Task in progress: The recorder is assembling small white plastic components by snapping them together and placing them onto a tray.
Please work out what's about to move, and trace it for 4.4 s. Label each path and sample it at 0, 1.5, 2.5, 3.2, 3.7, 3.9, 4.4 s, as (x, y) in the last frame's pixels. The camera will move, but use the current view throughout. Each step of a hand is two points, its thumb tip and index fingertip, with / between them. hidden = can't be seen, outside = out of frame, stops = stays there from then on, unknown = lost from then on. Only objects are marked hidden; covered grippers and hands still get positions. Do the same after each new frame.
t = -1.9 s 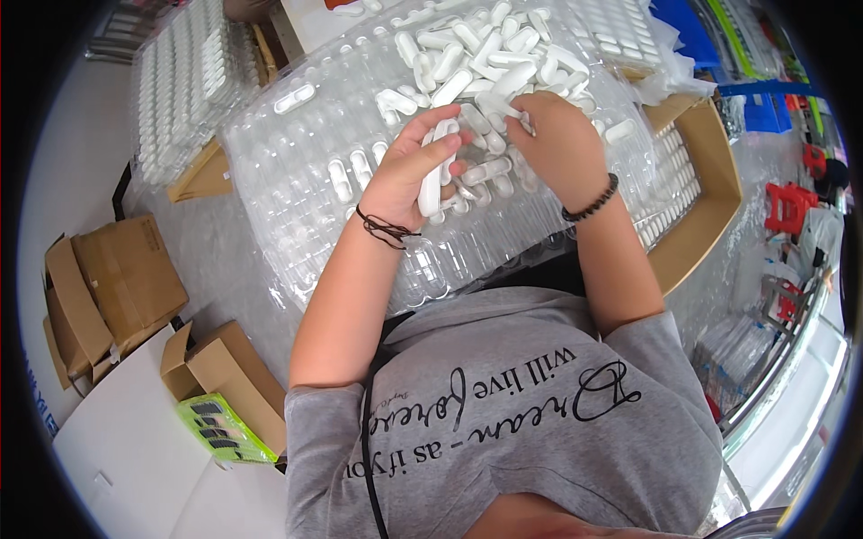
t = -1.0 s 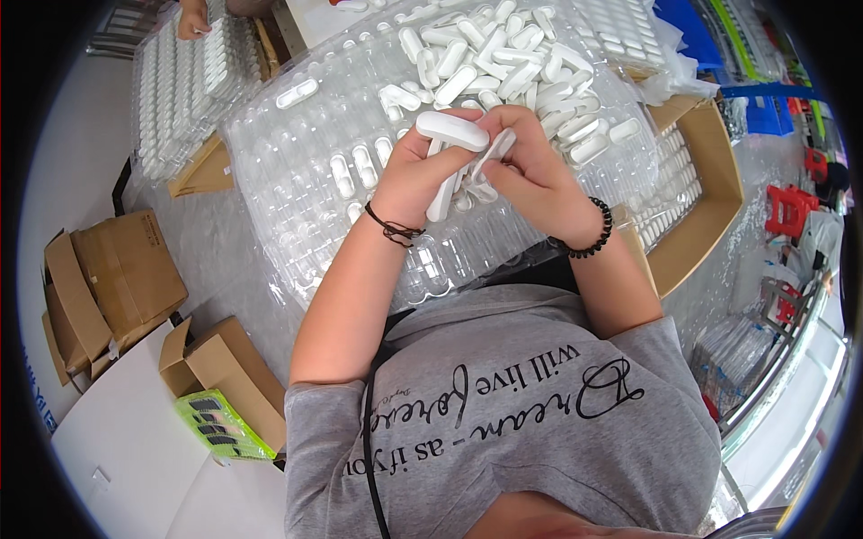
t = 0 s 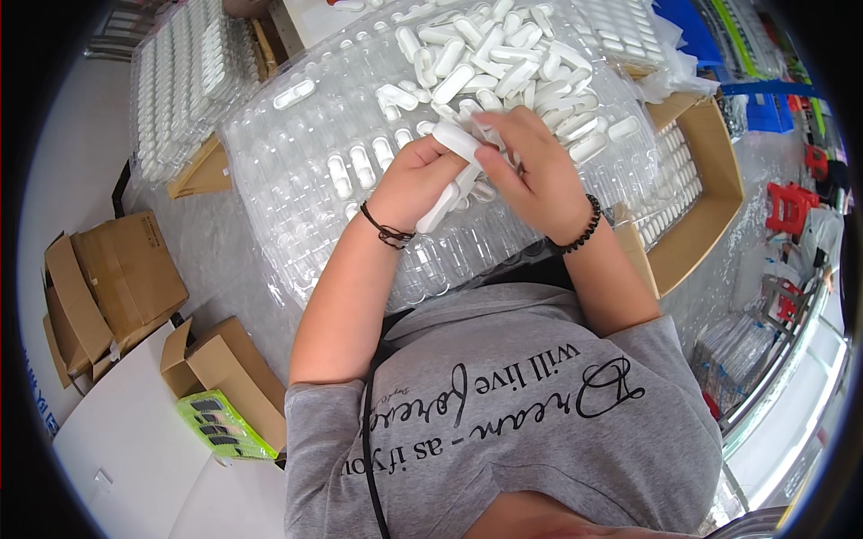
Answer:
bunch of white oval plastic parts: (442, 202) (441, 207) (439, 204) (445, 179) (443, 181) (442, 182) (442, 190)
thin white plastic cover: (491, 137) (482, 137) (474, 148) hidden hidden hidden hidden
white oval plastic shell: hidden hidden hidden hidden (544, 121) (544, 118) (488, 176)
left hand: (466, 152)/(485, 151) (481, 154)/(493, 138) (473, 154)/(485, 150) (469, 159)/(481, 147) (465, 161)/(467, 153) (466, 161)/(469, 164) (474, 150)/(489, 158)
right hand: (485, 159)/(479, 121) (491, 155)/(483, 130) (491, 153)/(482, 139) (573, 114)/(564, 98) (562, 120)/(552, 111) (563, 113)/(553, 105) (514, 162)/(485, 148)

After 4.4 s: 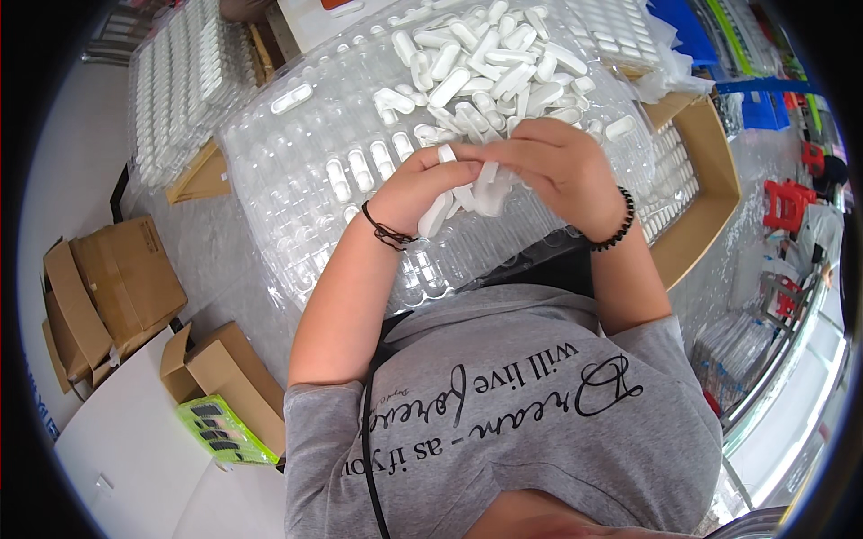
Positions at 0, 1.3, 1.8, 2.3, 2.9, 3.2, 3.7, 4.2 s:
bunch of white oval plastic parts: (442, 197) (440, 193) (438, 192) (442, 200) (443, 169) (441, 164) (443, 169) (464, 181)
white oval plastic shell: (488, 182) (465, 153) (462, 144) (471, 159) (473, 157) (486, 179) (484, 175) (498, 177)
thin white plastic cover: hidden (475, 153) (498, 151) (483, 149) (511, 152) (501, 174) (489, 174) hidden
left hand: (474, 157)/(489, 164) (472, 162)/(484, 157) (465, 160)/(478, 149) (473, 170)/(485, 162) (484, 177)/(485, 133) (479, 188)/(495, 147) (474, 192)/(493, 154) (496, 193)/(500, 128)
right hand: (514, 168)/(485, 154) (500, 166)/(487, 139) (493, 175)/(498, 152) (498, 172)/(493, 159) (518, 165)/(529, 143) (505, 173)/(519, 158) (497, 188)/(515, 178) (512, 183)/(508, 163)

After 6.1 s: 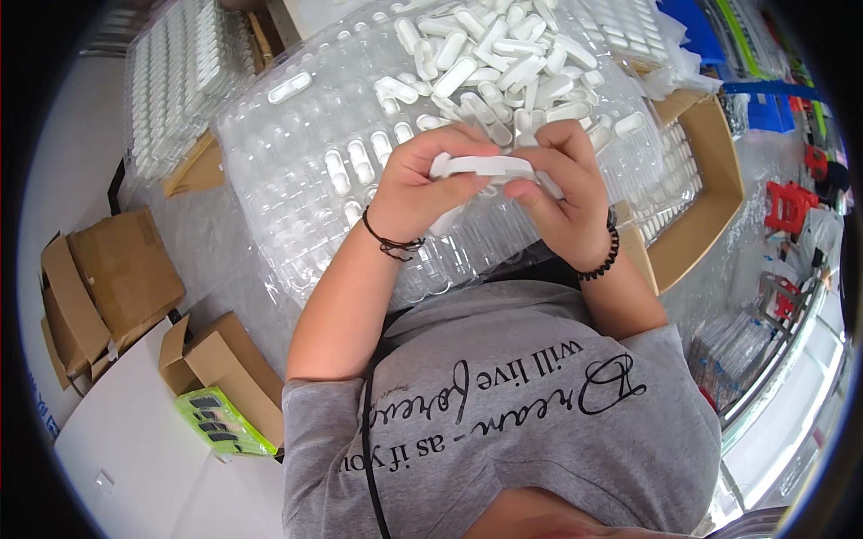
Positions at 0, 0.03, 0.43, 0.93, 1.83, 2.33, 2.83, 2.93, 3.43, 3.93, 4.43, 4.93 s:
bunch of white oval plastic parts: (445, 175) (446, 174) (351, 111) (286, 98) (335, 17) outside outside outside outside hidden hidden hidden
clear plastic tray of white parts: (426, 151) (426, 151) (426, 151) (426, 151) (426, 151) (466, 109) (460, 129) (474, 132) (425, 141) stops
white oval plastic shell: (485, 167) (489, 165) (378, 77) hidden hidden hidden hidden hidden hidden hidden hidden hidden
white oval plastic shell: hidden hidden hidden hidden hidden hidden hidden hidden hidden (388, 158) (399, 161) (413, 159)
thin white plastic cover: hidden hidden hidden hidden hidden hidden hidden hidden hidden (445, 183) (453, 166) (433, 166)
left hand: (474, 178)/(481, 147) (479, 180)/(488, 149) (371, 84)/(370, 71) (299, 100)/(299, 94) outside (346, 8)/(330, 2) outside (397, 14)/outside (447, 196)/(439, 150) (377, 160)/(380, 129) (392, 161)/(395, 132) (412, 194)/(405, 154)
right hand: (503, 191)/(510, 166) (506, 187)/(513, 162) (506, 124)/(490, 93) outside (542, 2)/outside (615, 85)/(615, 67) (635, 118)/(627, 103) (641, 125)/(633, 101) (576, 140)/(581, 123) (464, 172)/(456, 168) (466, 167)/(456, 158) (435, 174)/(436, 162)

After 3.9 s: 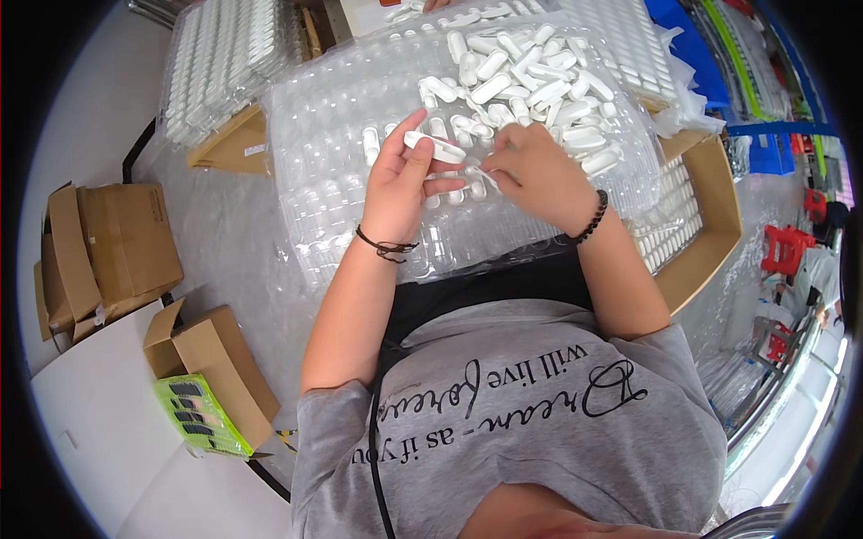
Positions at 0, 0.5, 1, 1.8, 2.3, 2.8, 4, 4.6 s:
white oval plastic shell: (436, 147) (445, 151) (462, 146) (452, 155) (449, 161) (446, 174) (445, 164) (451, 172)
thin white plastic cover: (483, 177) (491, 163) (476, 157) (460, 154) hidden hidden hidden hidden
white oval plastic shell: hidden hidden hidden hidden hidden (474, 156) (473, 143) (473, 174)
thin white plastic cover: hidden hidden hidden hidden hidden hidden (502, 154) (492, 172)
left hand: (427, 145)/(430, 122) (440, 148)/(443, 126) (457, 177)/(455, 142) (455, 177)/(463, 139) (450, 170)/(461, 138) (462, 160)/(460, 150) (469, 165)/(472, 138) (482, 186)/(483, 159)
right hand: (500, 169)/(494, 164) (502, 165)/(494, 156) (478, 165)/(479, 155) (469, 178)/(465, 163) (509, 173)/(494, 156) (499, 169)/(485, 158) (497, 158)/(491, 143) (502, 157)/(495, 144)

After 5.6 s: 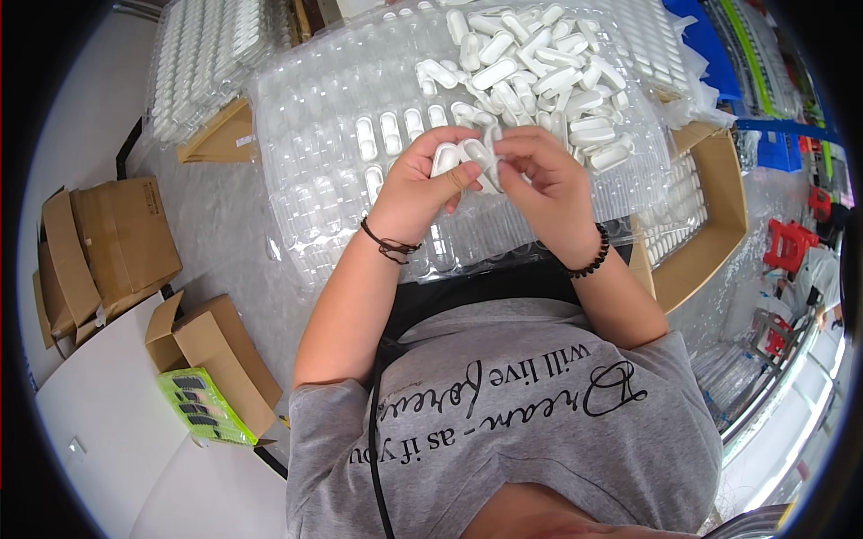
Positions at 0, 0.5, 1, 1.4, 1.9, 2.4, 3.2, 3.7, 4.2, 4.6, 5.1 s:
white oval plastic shell: (444, 163) (442, 164) (441, 163) (438, 167) (428, 175) (419, 167) (432, 170) (434, 186) stops
white oval plastic shell: (475, 162) (472, 169) (474, 163) (466, 169) (453, 164) hidden hidden hidden hidden hidden hidden
thin white plastic cover: (494, 156) (506, 174) (488, 150) (473, 172) hidden hidden hidden hidden hidden hidden hidden
white oval plastic shell: hidden hidden hidden hidden hidden hidden (468, 115) (467, 156) (468, 152) (466, 150) (461, 148)
thin white plastic cover: hidden hidden hidden hidden hidden hidden (516, 117) (519, 128) (516, 122) (481, 148) (477, 149)
left hand: (474, 167)/(474, 137) (467, 165)/(472, 140) (465, 162)/(473, 137) (462, 169)/(473, 145) (435, 142)/(454, 128) (435, 144)/(434, 133) (433, 129)/(449, 120) (456, 153)/(473, 131) (458, 152)/(474, 134) (471, 162)/(476, 129) (465, 158)/(470, 131)
right hand: (503, 170)/(494, 148) (505, 176)/(496, 149) (506, 168)/(497, 157) (482, 183)/(474, 173) (493, 183)/(476, 153) (500, 127)/(507, 107) (496, 119)/(491, 117) (506, 148)/(504, 111) (504, 140)/(509, 123) (481, 162)/(480, 139) (488, 163)/(475, 145)

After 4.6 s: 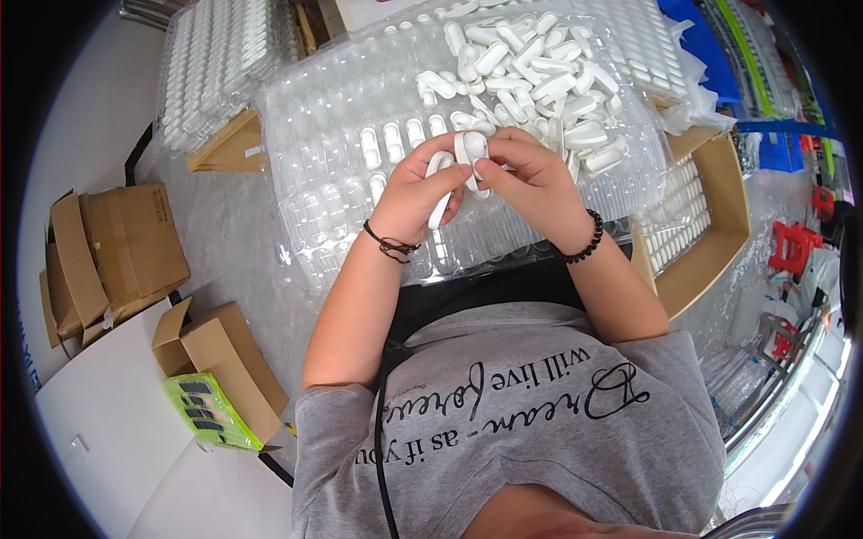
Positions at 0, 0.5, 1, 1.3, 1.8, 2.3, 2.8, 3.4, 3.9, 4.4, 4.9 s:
white oval plastic shell: (438, 190) (437, 189) (437, 192) (437, 194) (421, 190) (413, 178) (418, 188) (419, 185) (429, 189) stops
white oval plastic shell: (464, 160) (459, 158) (462, 162) (462, 165) (444, 159) (422, 168) (433, 170) hidden hidden hidden hidden
white oval plastic shell: hidden hidden hidden hidden hidden (486, 71) (443, 133) (435, 139) (444, 148) stops
thin white plastic cover: hidden hidden hidden hidden hidden hidden hidden (473, 104) (452, 133) (452, 128) (464, 123)
left hand: (469, 172)/(473, 140) (463, 167)/(468, 141) (458, 167)/(471, 146) (455, 171)/(470, 145) (436, 150)/(446, 132) (420, 146)/(425, 126) (418, 131)/(431, 127) (411, 125)/(433, 119) (430, 130)/(443, 123) stops
right hand: (478, 171)/(477, 149) (485, 172)/(472, 155) (482, 169)/(475, 155) (478, 174)/(474, 161) (505, 129)/(496, 111) (488, 93)/(491, 79) (452, 134)/(440, 114) (481, 116)/(474, 104) (463, 152)/(459, 138) (460, 150)/(451, 141) (479, 136)/(463, 127)

